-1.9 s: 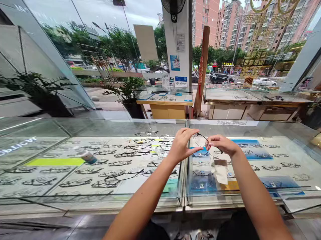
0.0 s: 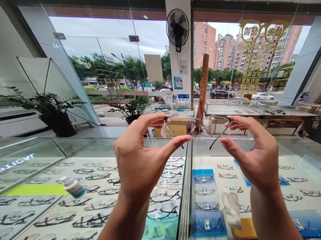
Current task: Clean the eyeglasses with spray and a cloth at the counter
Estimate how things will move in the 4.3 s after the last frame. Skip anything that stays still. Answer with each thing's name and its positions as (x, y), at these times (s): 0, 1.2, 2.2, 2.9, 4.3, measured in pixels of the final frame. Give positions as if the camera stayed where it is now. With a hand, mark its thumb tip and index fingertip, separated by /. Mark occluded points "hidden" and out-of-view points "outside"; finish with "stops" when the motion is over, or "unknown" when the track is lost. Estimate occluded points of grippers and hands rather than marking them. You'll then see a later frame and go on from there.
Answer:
black half-rim eyeglasses: (198, 126) (201, 123) (202, 123) (201, 122) (199, 119)
left hand: (191, 133)/(172, 116) (190, 127)/(177, 114) (189, 128)/(177, 111) (189, 127)/(176, 114) (194, 128)/(177, 110)
right hand: (218, 138)/(226, 118) (221, 129)/(223, 114) (224, 130)/(225, 115) (224, 131)/(224, 114) (213, 128)/(220, 111)

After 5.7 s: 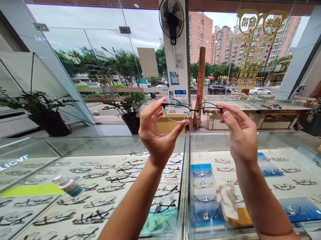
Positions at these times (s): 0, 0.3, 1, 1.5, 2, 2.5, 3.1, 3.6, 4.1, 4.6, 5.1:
black half-rim eyeglasses: (193, 112) (193, 112) (194, 113) (194, 113) (195, 114) (196, 114) (195, 113) (194, 116) (194, 118) (206, 127) (209, 132)
left hand: (187, 119)/(164, 98) (188, 120)/(164, 98) (192, 125)/(166, 102) (191, 125)/(167, 101) (192, 125)/(168, 101) (193, 125)/(169, 102) (193, 127)/(170, 101) (192, 128)/(169, 106) (191, 129)/(167, 110) (189, 119)/(192, 119) (194, 124)/(197, 127)
right hand: (223, 112)/(218, 104) (223, 112)/(218, 106) (223, 111)/(220, 108) (223, 111)/(219, 108) (224, 111)/(221, 110) (226, 111)/(224, 110) (223, 110)/(220, 109) (222, 110)/(217, 110) (221, 111)/(215, 113) (197, 136)/(196, 112) (203, 131)/(196, 124)

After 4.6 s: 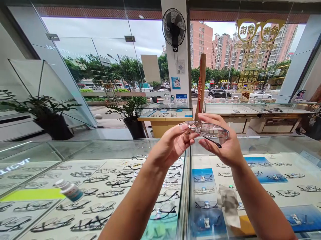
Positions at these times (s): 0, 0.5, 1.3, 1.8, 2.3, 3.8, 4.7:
black half-rim eyeglasses: (207, 131) (209, 136) (204, 128) (198, 136) (183, 156) (136, 171) hidden
left hand: (190, 124)/(193, 124) (194, 128)/(198, 131) (204, 134)/(199, 136) (200, 133)/(197, 139) (86, 196)/(80, 202) (102, 210)/(103, 211) (94, 212)/(93, 215)
right hand: (198, 141)/(197, 117) (203, 135)/(197, 129) (203, 133)/(206, 132) (201, 135)/(201, 140) (183, 153)/(187, 157) (138, 172)/(140, 177) (150, 165)/(150, 168)

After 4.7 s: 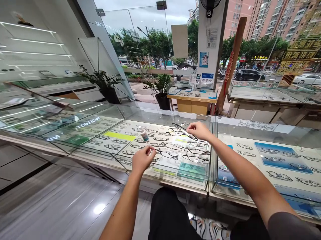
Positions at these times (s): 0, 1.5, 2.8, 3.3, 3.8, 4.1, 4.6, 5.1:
black thin-frame eyeglasses: (182, 129) (230, 132) (227, 136) stops
left hand: (154, 151)/(152, 152) (223, 127)/(217, 132) (227, 134)/(220, 139) (226, 133)/(218, 137) (227, 134)/(220, 138) stops
right hand: (187, 131)/(187, 133) (233, 132)/(229, 132) (230, 137)/(224, 136) (230, 136)/(226, 135) (230, 133)/(228, 136) stops

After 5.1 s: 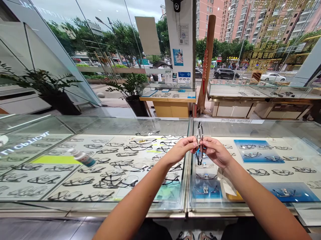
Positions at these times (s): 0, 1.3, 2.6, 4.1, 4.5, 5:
black thin-frame eyeglasses: (200, 143) (202, 137) (221, 123) (223, 125) (210, 133) (201, 145)
small white spray bottle with teal label: (83, 158) (83, 158) (83, 158) (147, 125) (181, 142) (183, 144)
left hand: (200, 143)/(193, 148) (201, 141)/(197, 143) (163, 124)/(161, 126) (156, 120)/(153, 129) (176, 123)/(182, 149) (191, 135)/(183, 150)
right hand: (202, 141)/(202, 145) (204, 137)/(203, 139) (223, 123)/(223, 123) (221, 124)/(221, 126) (209, 133)/(210, 136) (197, 147)/(199, 149)

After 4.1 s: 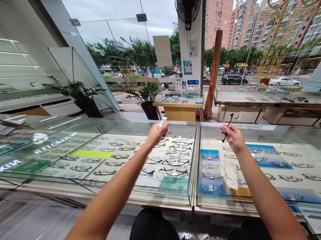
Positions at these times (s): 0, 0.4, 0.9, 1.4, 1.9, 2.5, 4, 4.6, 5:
black thin-frame eyeglasses: (226, 128) (215, 135) (207, 144) (206, 144) (212, 139) (214, 136) (230, 128) (226, 128) (228, 128)
small white spray bottle with teal label: (162, 127) (190, 141) (191, 143) (192, 144) (200, 149) (166, 134) (117, 151) stops
beige cleaning cloth: (231, 176) (231, 176) (231, 176) (231, 176) (231, 176) (231, 176) (231, 176) (234, 177) (217, 148)
left hand: (170, 122)/(166, 130) (186, 125)/(191, 148) (199, 135)/(191, 149) (200, 137)/(191, 149) (208, 148)/(195, 153) (176, 132)/(172, 130) (203, 160)/(200, 164) (225, 168)/(223, 167) (212, 138)/(206, 140)
right hand: (224, 127)/(225, 129) (214, 134)/(215, 137) (203, 145)/(205, 148) (203, 147)/(206, 149) (209, 139)/(210, 141) (214, 134)/(215, 136) (229, 123)/(231, 125) (224, 125)/(226, 126) (227, 125)/(228, 127)

